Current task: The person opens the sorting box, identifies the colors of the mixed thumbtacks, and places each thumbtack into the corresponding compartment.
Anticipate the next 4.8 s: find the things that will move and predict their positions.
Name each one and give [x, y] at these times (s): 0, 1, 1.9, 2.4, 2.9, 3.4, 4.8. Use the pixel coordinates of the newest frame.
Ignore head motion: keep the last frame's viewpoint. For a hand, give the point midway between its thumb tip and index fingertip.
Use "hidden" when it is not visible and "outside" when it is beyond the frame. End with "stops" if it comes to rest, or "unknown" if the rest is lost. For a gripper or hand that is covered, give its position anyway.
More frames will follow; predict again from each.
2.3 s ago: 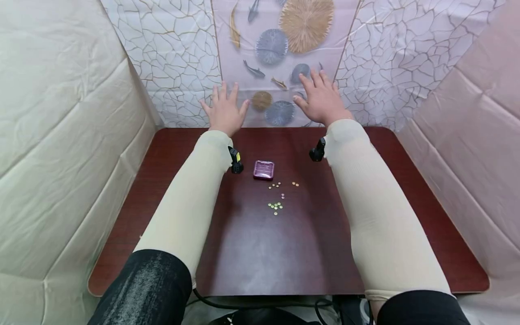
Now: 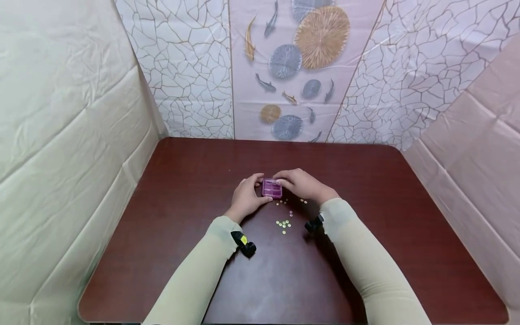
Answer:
yellow thumbtack: [278, 204] [278, 204] [278, 204] [276, 202] [275, 188] [266, 181] hidden
right hand: [280, 180] [291, 177] [285, 194] [280, 201] [278, 188] [270, 180] [282, 181]

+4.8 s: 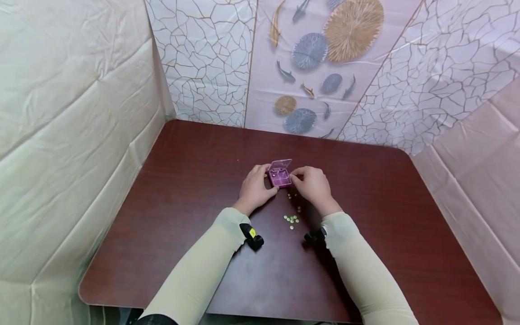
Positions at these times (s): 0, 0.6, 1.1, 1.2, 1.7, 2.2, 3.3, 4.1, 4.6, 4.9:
yellow thumbtack: [289, 194] [288, 192] [279, 174] [278, 174] [275, 173] [276, 174] hidden hidden hidden hidden
yellow thumbtack: [292, 196] [292, 196] [292, 196] [292, 196] [292, 196] [292, 196] [292, 196] [286, 178] [276, 177] [276, 177]
right hand: [294, 177] [293, 190] [284, 173] [283, 173] [281, 173] [281, 173] [297, 191] [292, 180] [282, 178] [282, 177]

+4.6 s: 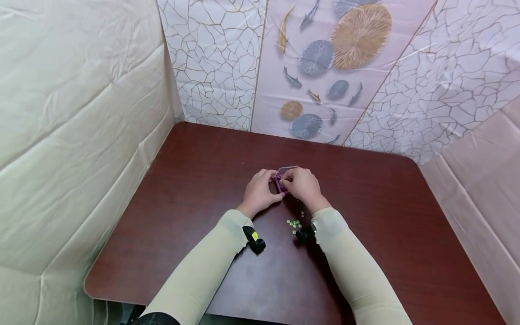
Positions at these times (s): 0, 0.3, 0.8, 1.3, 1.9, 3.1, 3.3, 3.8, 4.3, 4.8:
yellow thumbtack: [296, 201] [296, 201] [296, 201] [297, 200] [293, 183] [283, 181] [283, 180] hidden hidden hidden
right hand: [287, 182] [287, 181] [300, 182] [303, 200] [298, 185] [289, 181] [289, 180] [317, 184] [338, 200] [330, 204]

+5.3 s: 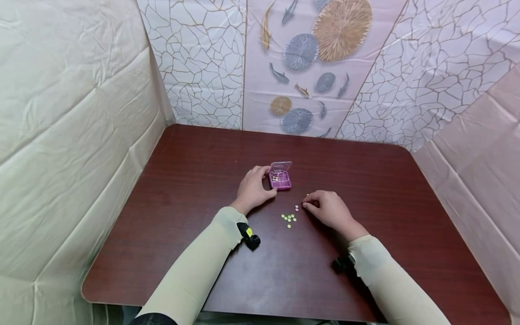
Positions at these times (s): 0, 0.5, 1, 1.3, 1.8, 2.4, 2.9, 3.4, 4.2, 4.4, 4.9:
pink thumbtack: [297, 209] [297, 209] [296, 210] [296, 210] [295, 209] [293, 198] [277, 178] hidden hidden hidden hidden
right hand: [307, 203] [303, 208] [300, 209] [300, 209] [301, 210] [297, 198] [283, 180] [290, 173] [309, 211] [306, 213] [300, 206]

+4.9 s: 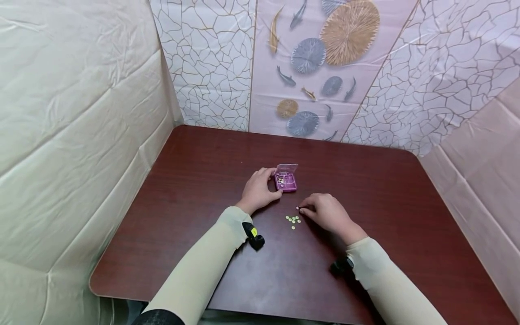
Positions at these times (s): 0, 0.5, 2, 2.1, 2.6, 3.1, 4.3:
right hand: [305, 208] [302, 207] [299, 181] [305, 180] [323, 187] [324, 199] [322, 199]

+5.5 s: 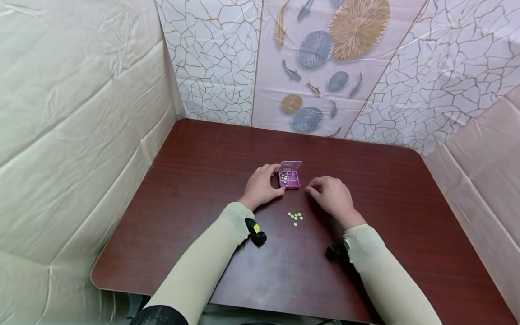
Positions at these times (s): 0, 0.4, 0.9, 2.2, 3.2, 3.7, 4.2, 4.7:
orange thumbtack: [306, 189] [295, 177] [291, 175] hidden hidden hidden hidden hidden
orange thumbtack: hidden hidden hidden [317, 195] [299, 179] [295, 174] [296, 181] [294, 181]
right hand: [312, 189] [299, 178] [296, 174] [321, 192] [303, 179] [301, 175] [301, 181] [298, 181]

